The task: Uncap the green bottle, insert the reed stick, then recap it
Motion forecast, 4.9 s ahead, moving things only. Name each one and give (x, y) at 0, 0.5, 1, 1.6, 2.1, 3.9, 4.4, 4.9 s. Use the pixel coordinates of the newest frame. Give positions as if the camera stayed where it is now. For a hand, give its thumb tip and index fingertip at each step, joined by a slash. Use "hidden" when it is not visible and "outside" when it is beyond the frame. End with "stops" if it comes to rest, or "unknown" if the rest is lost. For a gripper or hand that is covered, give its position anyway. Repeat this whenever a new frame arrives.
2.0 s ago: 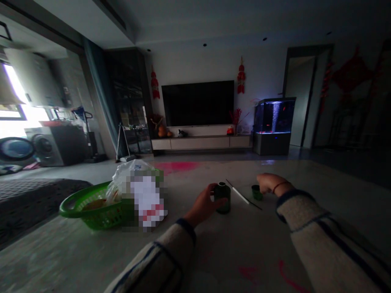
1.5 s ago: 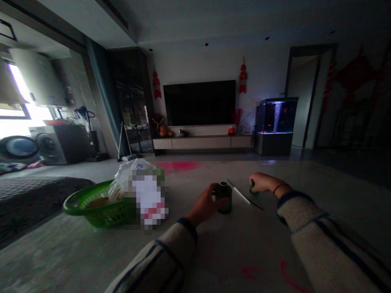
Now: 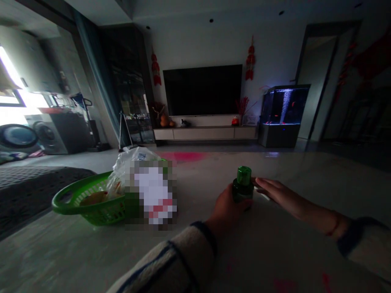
green glass bottle: (243, 194) (243, 193) (243, 181) (251, 180) (251, 180) (241, 178) (244, 186) (248, 195)
shiny green bottle cap: (244, 175) (243, 175) (243, 167) (251, 162) (251, 162) (241, 162) (243, 168) (247, 175)
short white wick stick: (263, 195) (263, 195) (258, 183) (269, 186) stops
thin dark reed stick: (268, 194) (268, 194) (260, 180) (277, 190) stops
left hand: (252, 204)/(241, 186) (252, 203)/(240, 186) (251, 190)/(239, 179) (245, 170)/(233, 186) (243, 182)/(225, 201) (251, 185)/(238, 170) unknown
right hand: (257, 181)/(252, 191) (276, 170)/(265, 172) (262, 190)/(258, 187) (274, 188)/(288, 194) (275, 182)/(293, 202) (281, 178)/(285, 199) (267, 199)/(284, 212) (268, 202)/(280, 216)

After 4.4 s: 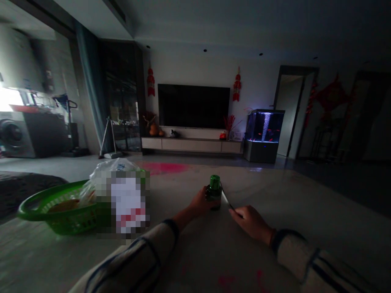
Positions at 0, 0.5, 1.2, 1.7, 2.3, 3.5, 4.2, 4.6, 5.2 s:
green glass bottle: (215, 199) (216, 208) (217, 206) (204, 196) (204, 197) (202, 196) (205, 197) stops
shiny green bottle cap: (216, 183) (217, 190) (217, 193) (209, 183) (212, 184) (208, 182) (212, 183) stops
right hand: (229, 211)/(242, 223) (229, 213)/(239, 227) (213, 184)/(218, 187) (202, 182)/(211, 184) (208, 189)/(210, 185) (210, 187)/(208, 165) (211, 186)/(208, 171) (211, 180)/(210, 169) (213, 182)/(211, 171)

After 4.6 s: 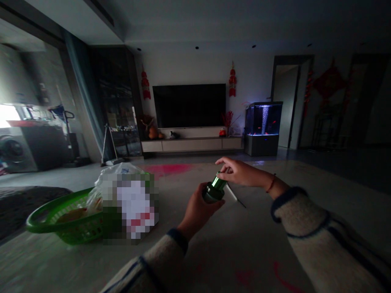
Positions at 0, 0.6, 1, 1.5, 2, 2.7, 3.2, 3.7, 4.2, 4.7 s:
right hand: (217, 177)/(215, 166) (219, 178)/(216, 168) (222, 180)/(215, 168) (221, 180)/(217, 167) (220, 178)/(218, 170) (219, 175)/(220, 173) (225, 185)/(217, 175) (225, 184)/(219, 177) (224, 182)/(219, 175) (223, 180)/(223, 177)

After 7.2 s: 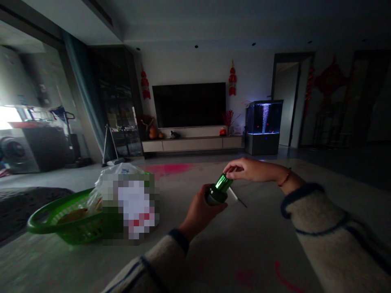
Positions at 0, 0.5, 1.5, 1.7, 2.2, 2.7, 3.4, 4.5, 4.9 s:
green glass bottle: (216, 195) (216, 195) (216, 195) (216, 195) (216, 196) (216, 196) (215, 196) (215, 195) (206, 193)
shiny green bottle cap: (224, 182) (223, 183) (224, 183) (224, 183) (224, 183) (225, 183) (230, 180) (235, 185) (235, 185)
left hand: (226, 206)/(215, 188) (225, 206)/(215, 188) (226, 206)/(215, 188) (226, 207)/(215, 188) (225, 207)/(214, 188) (226, 207)/(216, 188) (225, 206)/(214, 189) (225, 205)/(214, 188) (216, 195)/(206, 185)
right hand: (227, 178)/(223, 175) (227, 182)/(220, 167) (226, 180)/(221, 172) (228, 185)/(220, 172) (230, 185)/(222, 172) (229, 183)/(224, 174) (233, 181)/(227, 172) (238, 185)/(233, 178) (238, 185)/(233, 179)

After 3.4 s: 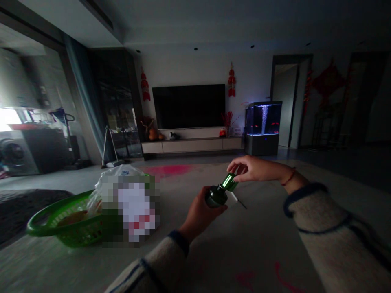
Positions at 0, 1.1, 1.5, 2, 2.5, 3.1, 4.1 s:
green glass bottle: (216, 197) (216, 196) (207, 195) (203, 195) (204, 198) (205, 197) (208, 195)
shiny green bottle cap: (230, 181) (235, 186) (236, 186) (235, 188) (236, 188) (235, 187) (221, 185)
left hand: (226, 208)/(214, 190) (226, 206)/(215, 190) (216, 197)/(206, 186) (210, 197)/(201, 186) (211, 200)/(201, 188) (210, 200)/(199, 184) (218, 197)/(213, 184)
right hand: (234, 182)/(228, 173) (238, 186)/(233, 179) (239, 186)/(234, 180) (239, 186)/(233, 180) (239, 186)/(234, 180) (238, 186)/(232, 180) (227, 185)/(222, 177)

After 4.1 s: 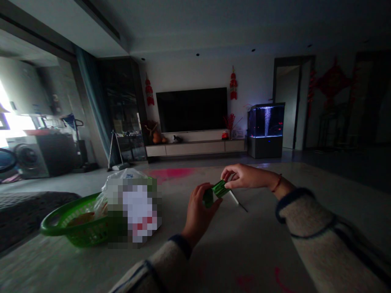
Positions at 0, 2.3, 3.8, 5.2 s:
green glass bottle: (208, 198) (207, 196) (218, 202) (219, 203)
shiny green bottle cap: (220, 189) (253, 199) stops
short white wick stick: (234, 198) (234, 198) (230, 193) (218, 185)
left hand: (218, 200)/(213, 187) (216, 199)/(203, 190) (226, 207)/(218, 193) (226, 209)/(215, 193)

